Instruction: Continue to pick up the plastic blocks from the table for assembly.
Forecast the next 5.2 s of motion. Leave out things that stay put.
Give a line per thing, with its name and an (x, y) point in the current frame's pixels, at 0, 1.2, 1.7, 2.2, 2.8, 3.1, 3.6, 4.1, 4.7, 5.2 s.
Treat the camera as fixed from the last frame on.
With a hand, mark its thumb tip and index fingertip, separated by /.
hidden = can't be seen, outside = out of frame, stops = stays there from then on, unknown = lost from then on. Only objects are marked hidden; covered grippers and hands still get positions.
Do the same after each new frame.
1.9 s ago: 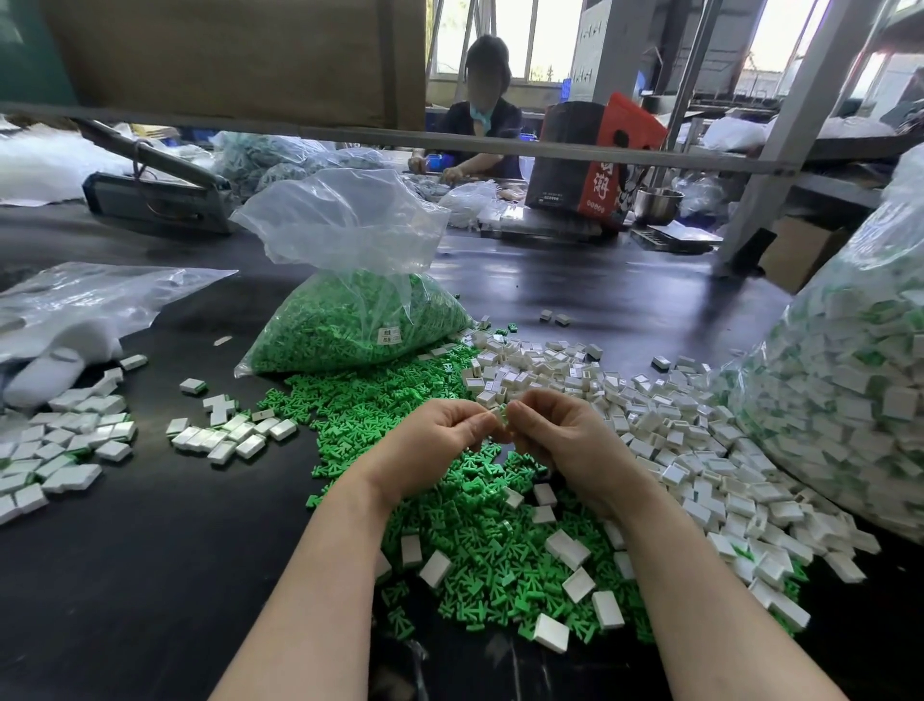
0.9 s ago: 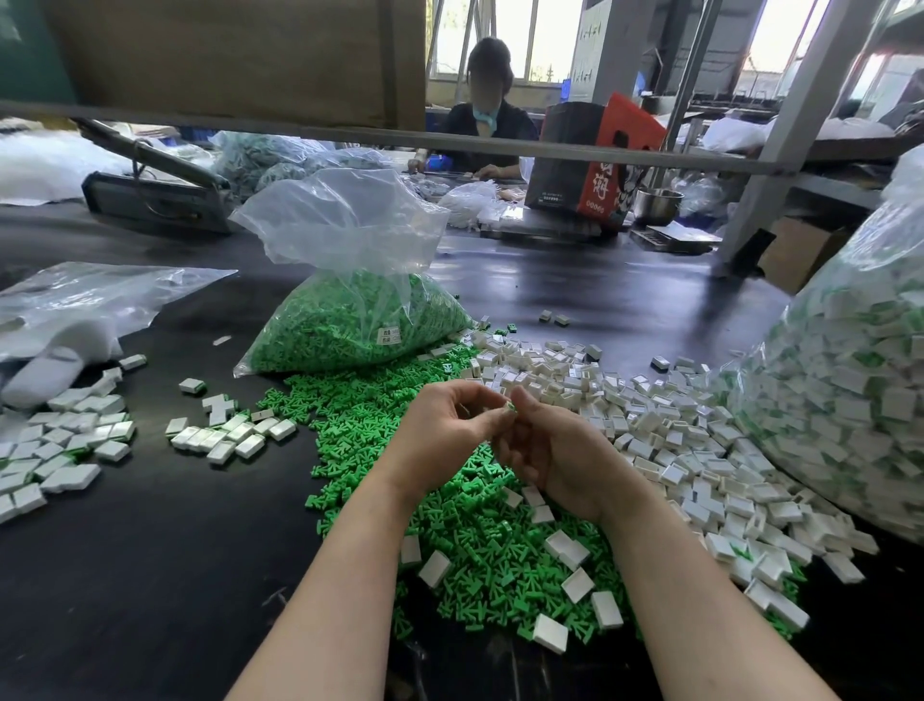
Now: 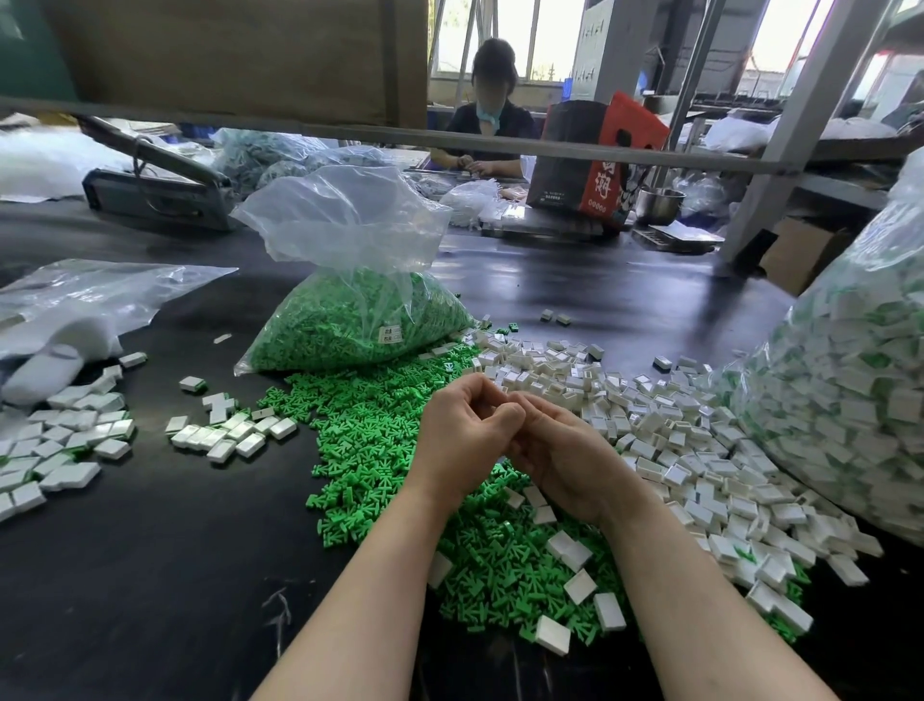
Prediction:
small white block with green insert: (514, 405) (516, 401) (506, 398) (505, 409) (503, 412) (508, 412) (511, 414) (486, 398) (493, 406) (504, 402)
left hand: (516, 413)/(511, 415) (513, 397)/(523, 403) (503, 403)/(508, 406) (499, 411)/(505, 406) (486, 407)/(499, 400) (491, 410)/(506, 404) (495, 414)/(514, 418) (484, 394)/(492, 393) (489, 393)/(491, 400) (498, 401)/(497, 409)
right hand: (506, 402)/(478, 404) (521, 384)/(479, 415) (512, 400)/(505, 397) (508, 411)/(510, 412) (515, 417)/(508, 414) (508, 421)/(506, 423) (502, 426)/(504, 437) (512, 421)/(508, 419) (499, 427)/(502, 398) (504, 407)/(506, 406)

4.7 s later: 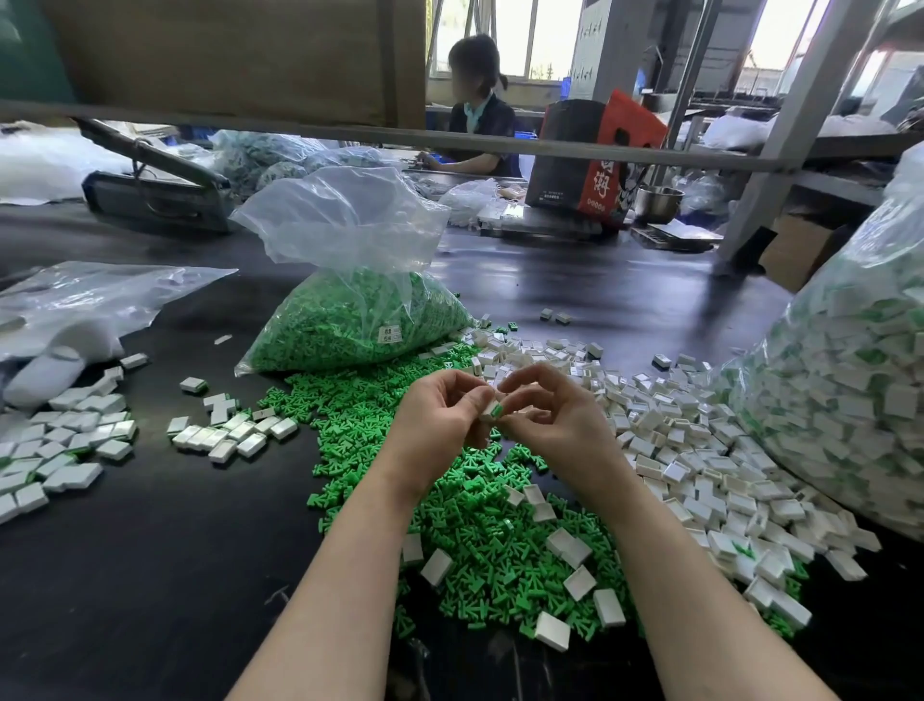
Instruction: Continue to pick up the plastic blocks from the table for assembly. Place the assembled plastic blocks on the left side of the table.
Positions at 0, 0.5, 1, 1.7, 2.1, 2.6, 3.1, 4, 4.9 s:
small white block with green insert: (492, 405) (502, 400) (279, 410) (276, 419) stops
small white plastic block: hidden hidden hidden hidden (517, 394) (484, 379) (480, 367) (493, 382) (501, 386)
small green plastic clip: hidden hidden hidden hidden hidden hidden (489, 435) (519, 377) (512, 378)
left hand: (488, 392)/(490, 399) (497, 400)/(496, 408) (269, 407)/(273, 399) (434, 387)/(437, 383) (507, 416)/(513, 383) (486, 381)/(483, 372) (474, 370)/(480, 362) (494, 386)/(489, 379) (508, 391)/(501, 386)
right hand: (498, 425)/(501, 397) (503, 406)/(505, 405) (551, 400)/(551, 398) (590, 422)/(581, 409) (517, 399)/(532, 381) (472, 463)/(472, 435) (486, 439)/(485, 438) (522, 380)/(523, 379) (522, 372)/(518, 378)

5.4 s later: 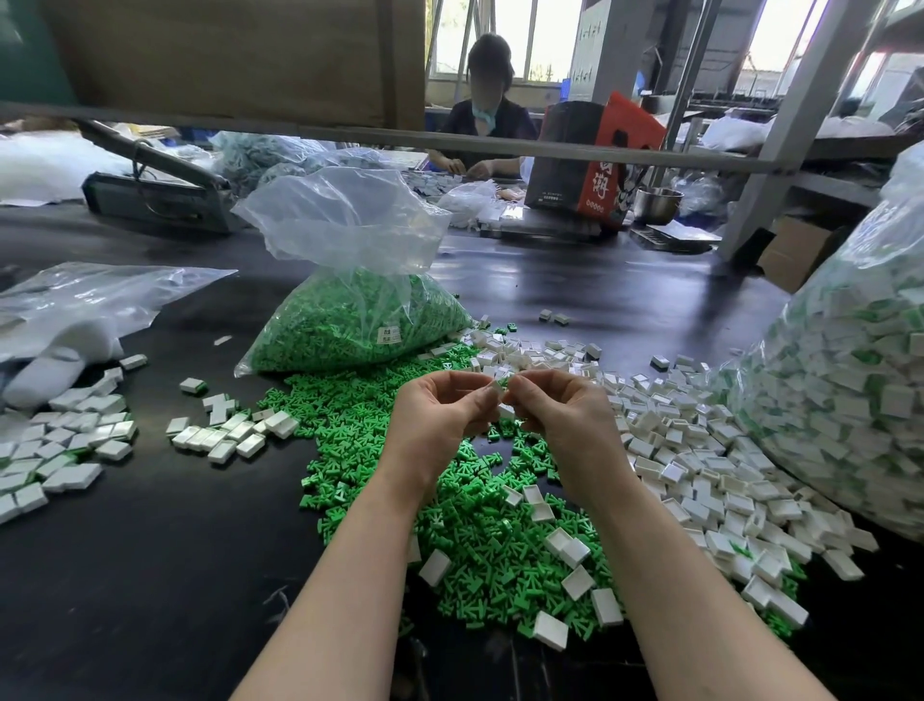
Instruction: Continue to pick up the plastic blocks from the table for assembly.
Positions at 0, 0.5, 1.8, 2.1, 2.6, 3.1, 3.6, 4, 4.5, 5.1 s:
small white plastic block: (498, 390) (499, 405) (497, 415) (500, 414) (501, 399) (505, 398) (513, 403) (512, 406) (512, 408) (499, 393)
small green plastic clip: (502, 382) (501, 399) (498, 409) (502, 409) (505, 397) (507, 395) hidden hidden hidden (503, 392)
left hand: (502, 391)/(496, 386) (494, 407)/(494, 401) (490, 425)/(497, 417) (492, 418)/(500, 410) (501, 403)/(501, 395) (509, 398)/(510, 399) (514, 409)/(514, 408) (510, 412)/(515, 412) (513, 411)/(517, 414) (491, 402)/(504, 396)
right hand: (511, 382)/(509, 385) (503, 404)/(502, 408) (492, 426)/(498, 427) (494, 424)/(501, 427) (518, 374)/(484, 426) (506, 386)/(468, 398) (505, 400)/(477, 406) (502, 407)/(478, 421) (502, 407)/(480, 421) (523, 374)/(476, 418)

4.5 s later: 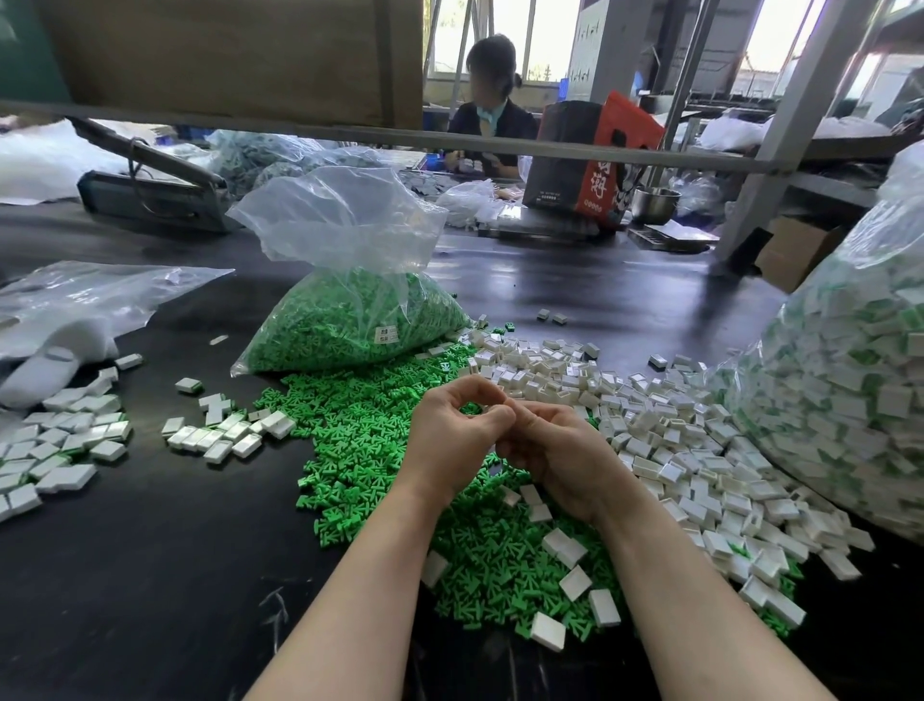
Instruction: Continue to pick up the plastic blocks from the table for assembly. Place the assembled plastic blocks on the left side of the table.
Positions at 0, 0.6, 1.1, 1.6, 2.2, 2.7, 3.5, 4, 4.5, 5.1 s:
small white plastic block: (510, 408) (496, 393) hidden hidden (252, 422) stops
small green plastic clip: hidden hidden hidden hidden hidden hidden (481, 441) (502, 383) (511, 388) (499, 384)
left hand: (510, 411)/(514, 414) (489, 401)/(502, 396) (315, 380)/(314, 389) (264, 423)/(258, 409) (445, 394)/(445, 390) (487, 396)/(499, 414) (487, 400)/(474, 381) (487, 396)/(486, 377) (492, 400)/(487, 386) (499, 394)/(490, 392)
right hand: (500, 407)/(477, 421) (520, 374)/(473, 418) (527, 375)/(506, 404) (560, 406)/(557, 397) (530, 419)/(534, 409) (487, 403)/(484, 388) (478, 447)/(485, 441) (506, 390)/(509, 379) (517, 385)/(512, 379) (507, 381)/(504, 379)

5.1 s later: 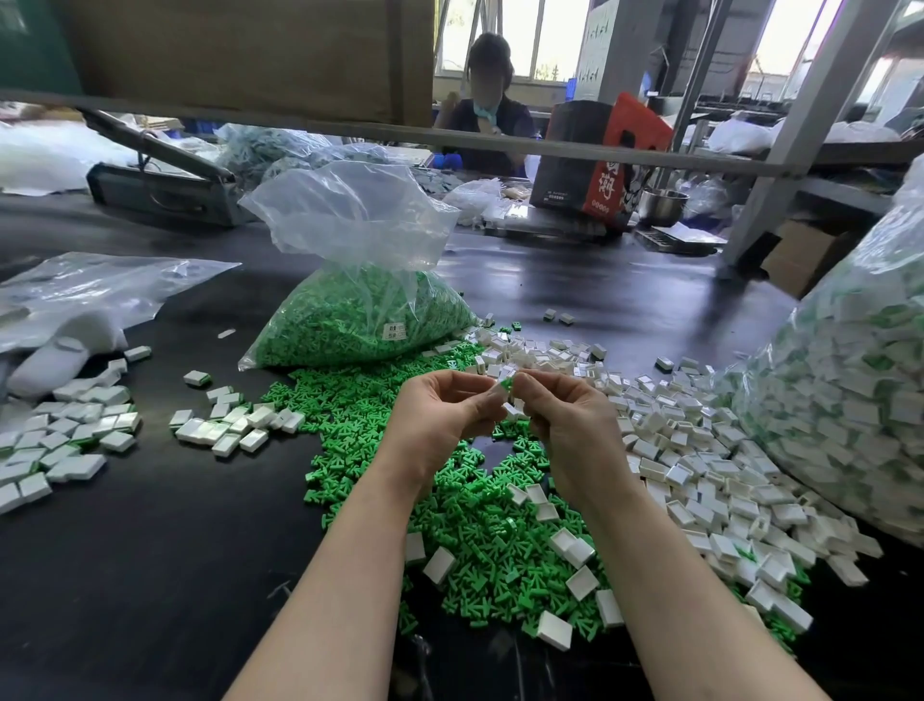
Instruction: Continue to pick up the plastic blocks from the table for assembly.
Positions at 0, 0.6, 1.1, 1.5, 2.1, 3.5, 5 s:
small white plastic block: (502, 389) (501, 400) (497, 417) (497, 424) (497, 429) (516, 397) (519, 399)
small green plastic clip: (508, 383) (503, 394) (499, 413) (500, 423) hidden (520, 395) (523, 401)
left hand: (509, 393)/(499, 391) (498, 406)/(492, 400) (489, 429)/(489, 424) (488, 432)/(492, 429) (490, 438)/(499, 435) (515, 404)/(524, 393) (522, 406)/(533, 395)
right hand: (516, 380)/(514, 378) (508, 398)/(503, 399) (501, 421)/(500, 426) (500, 427)/(502, 430) (495, 434)/(498, 435) (524, 369)/(492, 404) (528, 376)/(483, 392)

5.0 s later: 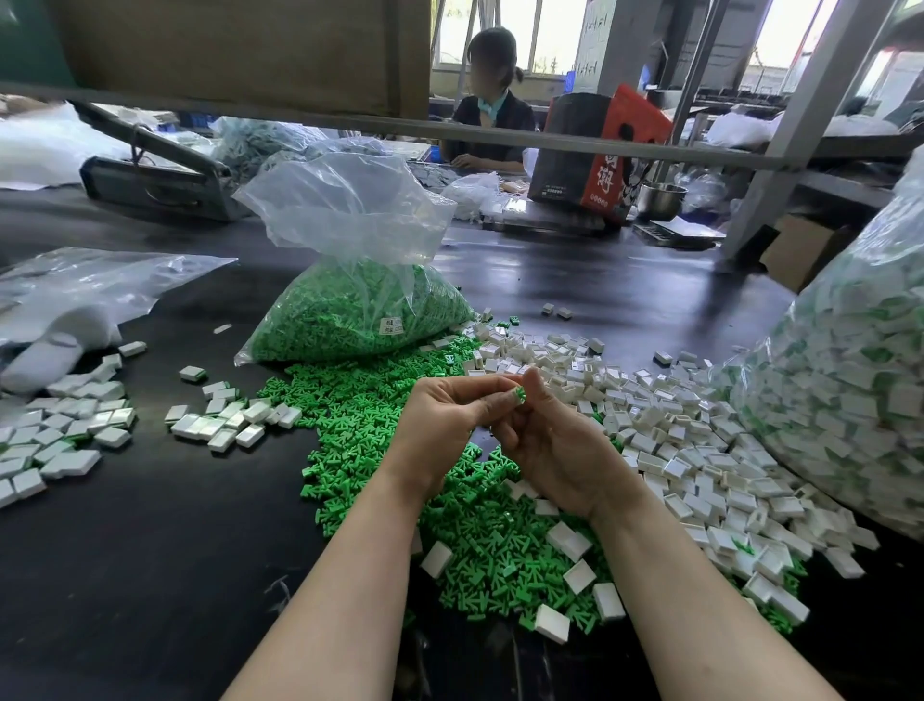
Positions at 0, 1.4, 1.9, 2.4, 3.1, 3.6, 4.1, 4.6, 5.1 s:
small white plastic block: (517, 393) (499, 382) (508, 382) (504, 390) (509, 389) hidden hidden hidden hidden
left hand: (519, 400)/(531, 389) (498, 391)/(502, 392) (509, 385)/(507, 377) (501, 391)/(506, 393) (504, 395)/(507, 400) (510, 402)/(515, 402) stops
right hand: (525, 369)/(481, 386) (499, 399)/(490, 378) (529, 360)/(476, 406) (512, 373)/(462, 403) (504, 382)/(470, 398) (507, 387)/(474, 405) (507, 387)/(467, 402) (508, 381)/(467, 392) (509, 384)/(474, 381)

